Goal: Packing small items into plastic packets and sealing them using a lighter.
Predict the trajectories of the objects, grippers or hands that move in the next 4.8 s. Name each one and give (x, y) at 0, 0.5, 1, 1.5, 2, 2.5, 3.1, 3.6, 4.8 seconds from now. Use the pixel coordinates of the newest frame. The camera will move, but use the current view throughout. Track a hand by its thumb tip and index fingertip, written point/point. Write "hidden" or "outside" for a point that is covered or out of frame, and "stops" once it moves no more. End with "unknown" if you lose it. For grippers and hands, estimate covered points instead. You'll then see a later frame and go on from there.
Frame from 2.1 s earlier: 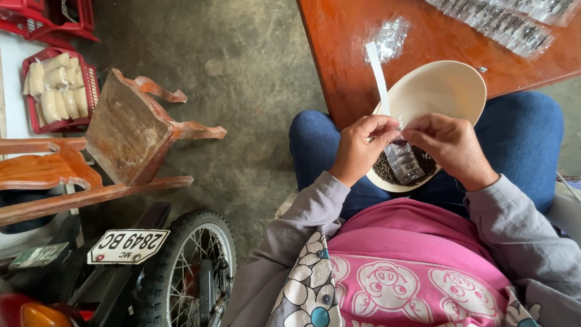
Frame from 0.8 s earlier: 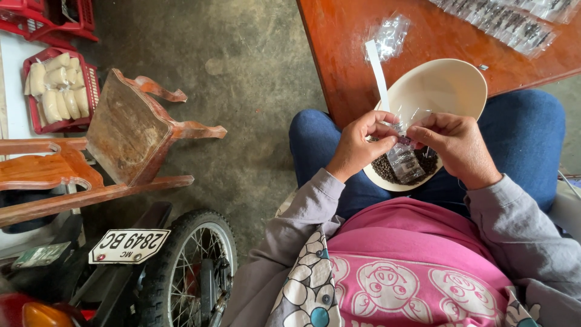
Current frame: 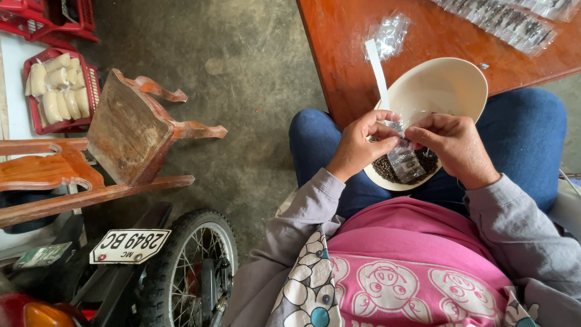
small clear plastic packet: (409, 126) (406, 127) (406, 128) (399, 130) (395, 132) (398, 135) (399, 138) (401, 139) (406, 137)
left hand: (397, 140)/(400, 119) (399, 143)/(401, 121) (403, 147)/(403, 122) (400, 142)/(400, 120) (395, 136)/(394, 118) (396, 140)/(400, 122) (396, 147)/(396, 124) (400, 153)/(400, 130) (398, 141)/(399, 133)
right hand: (409, 132)/(411, 137) (408, 133)/(412, 139) (407, 133)/(412, 139) (405, 135)/(411, 140) (400, 146)/(400, 139) (401, 143)/(401, 144) (398, 148)/(398, 143) (406, 139)/(407, 140) (406, 142)/(408, 141)

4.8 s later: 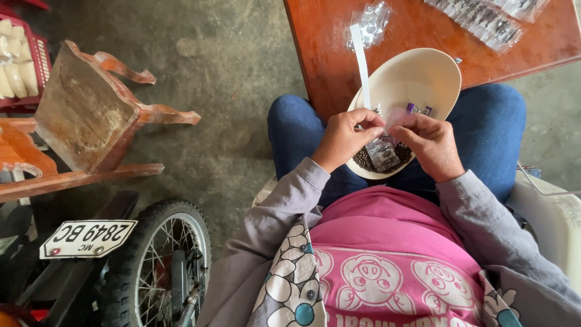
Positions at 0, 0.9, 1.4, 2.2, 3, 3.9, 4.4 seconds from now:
small clear plastic packet: (389, 125) (395, 127) (391, 130) (392, 133) (393, 133) (400, 130) (399, 134)
left hand: (382, 129)/(384, 121) (388, 128)/(395, 117) (385, 130)/(385, 127) (389, 130)/(389, 131) stops
right hand: (389, 131)/(392, 130) (392, 130)/(406, 112) (397, 128)/(398, 123) (400, 128)/(400, 127) (392, 132)/(394, 122) (398, 145)/(400, 123) (407, 131)/(408, 126)

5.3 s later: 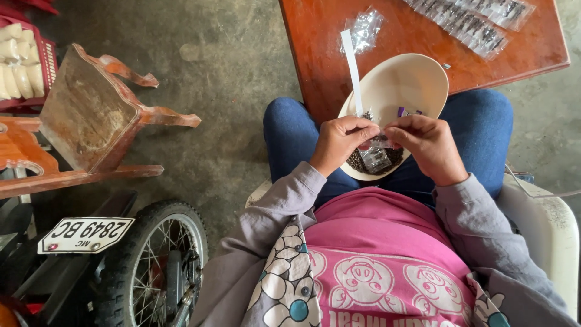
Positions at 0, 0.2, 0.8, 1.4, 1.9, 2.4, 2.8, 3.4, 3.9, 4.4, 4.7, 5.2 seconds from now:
white card strip with attached plastic packets: (365, 121) (365, 121) (365, 121) (359, 115) (379, 110) (371, 116) (376, 117) (380, 121) (383, 122) (386, 121) (383, 122) (383, 125)
small clear plastic packet: (381, 135) (382, 134) (379, 136) (352, 105) (376, 125) (370, 134) (379, 131) (380, 135) (379, 139) stops
left hand: (378, 130)/(376, 125) (373, 126)/(373, 122) (377, 131)/(378, 129) (343, 105)/(346, 97) (376, 138)/(377, 110) (367, 120)/(371, 118) (371, 127)/(373, 124) (375, 129)/(376, 130) (379, 131)/(379, 136) (377, 134)/(381, 127) (379, 135)/(379, 130) (382, 136)/(380, 131)
right hand: (387, 133)/(386, 129) (390, 128)/(390, 127) (385, 131)/(386, 128) (357, 108)/(358, 104) (380, 112)/(382, 110) (380, 114)/(379, 115) (399, 109)/(392, 110) (389, 126)/(390, 126) (385, 131)/(387, 128) (382, 125)/(389, 124) (381, 131)/(386, 131) (393, 122)/(392, 127)

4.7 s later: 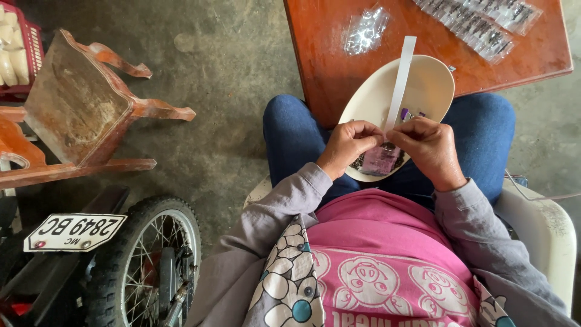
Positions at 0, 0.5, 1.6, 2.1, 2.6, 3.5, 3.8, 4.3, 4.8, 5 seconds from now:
white card strip with attached plastic packets: (390, 125) (391, 128) (374, 121) (379, 118) (397, 125) (397, 135) (399, 135) (402, 132) (399, 129) (385, 119)
small clear plastic packet: (384, 145) (388, 144) (372, 135) (376, 132) (389, 141) (384, 147) (385, 147) (386, 144) (386, 141) (380, 131)
small purple and metal stapler: (411, 116) (411, 116) (407, 119) (413, 114) (416, 136) (407, 143) (408, 144) (411, 139) (412, 138) (423, 119)
left hand: (385, 138)/(385, 132) (389, 139)/(387, 134) (372, 124)/(370, 122) (374, 124)/(373, 119) (390, 137)/(387, 135) (391, 137)/(381, 124) (391, 140)/(380, 128) (393, 147)/(383, 122) (392, 150)/(394, 118) (381, 137)/(379, 110)
right hand: (388, 134)/(393, 134) (401, 125)/(399, 130) (390, 131)/(417, 101) (408, 120)/(417, 86) (403, 152)/(406, 123) (385, 156)/(408, 143) (385, 157)/(409, 143) (390, 147)/(406, 137) (392, 149)/(403, 126) (409, 127)/(423, 108)

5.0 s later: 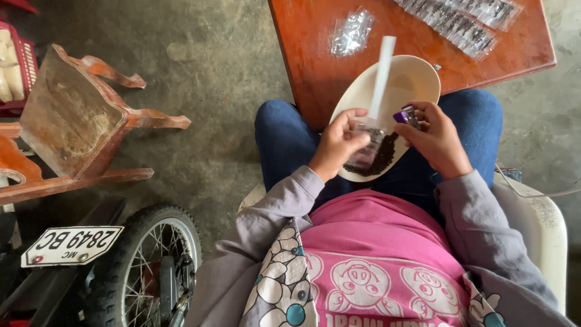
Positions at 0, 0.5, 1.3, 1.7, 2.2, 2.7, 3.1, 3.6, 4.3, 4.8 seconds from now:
white card strip with attached plastic packets: (371, 120) (336, 105) (331, 105) (339, 130) (339, 133) (342, 135) (342, 139) stops
small clear plastic packet: (368, 132) (342, 121) (338, 119) hidden hidden hidden hidden hidden hidden hidden
small purple and metal stapler: (409, 118) (392, 106) (402, 106) (405, 109) (405, 110) (403, 99) (398, 103) (400, 98) (390, 102) (390, 102)
left hand: (368, 138)/(365, 111) (341, 105)/(343, 103) (335, 102)/(336, 99) (337, 119)/(335, 117) (336, 118)/(335, 90) (334, 120)/(341, 95) (333, 123)/(344, 110) (335, 124)/(343, 112) (327, 129)/(340, 102) (327, 128)/(341, 103)
right hand: (396, 127)/(409, 107) (382, 119)/(407, 89) (402, 127)/(398, 129) (396, 133)/(397, 138) (384, 144)/(393, 145) (392, 126)/(398, 124) (388, 147)/(393, 128) (397, 117)/(398, 116) (395, 143)/(374, 145) (416, 140)/(399, 142)

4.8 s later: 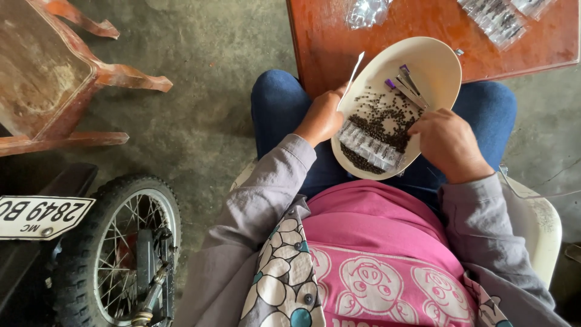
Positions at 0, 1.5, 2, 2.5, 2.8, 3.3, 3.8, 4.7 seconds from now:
small purple and metal stapler: (407, 88) (452, 56) (443, 66) (427, 65) (413, 66) (444, 63) (412, 78) (419, 78)
left hand: (333, 110)/(352, 83) (336, 111)/(352, 81) (345, 118)/(355, 79) (340, 112)/(350, 73) (334, 110)/(346, 75) (327, 110)/(344, 70) (334, 109)/(349, 78) (332, 113)/(351, 78)
right hand: (428, 133)/(409, 133) (442, 79)/(461, 40) (432, 86)/(426, 75) (421, 71)/(438, 83) (396, 83)/(395, 77) (429, 78)/(428, 67) (398, 87)/(419, 87) (406, 89)/(408, 82)

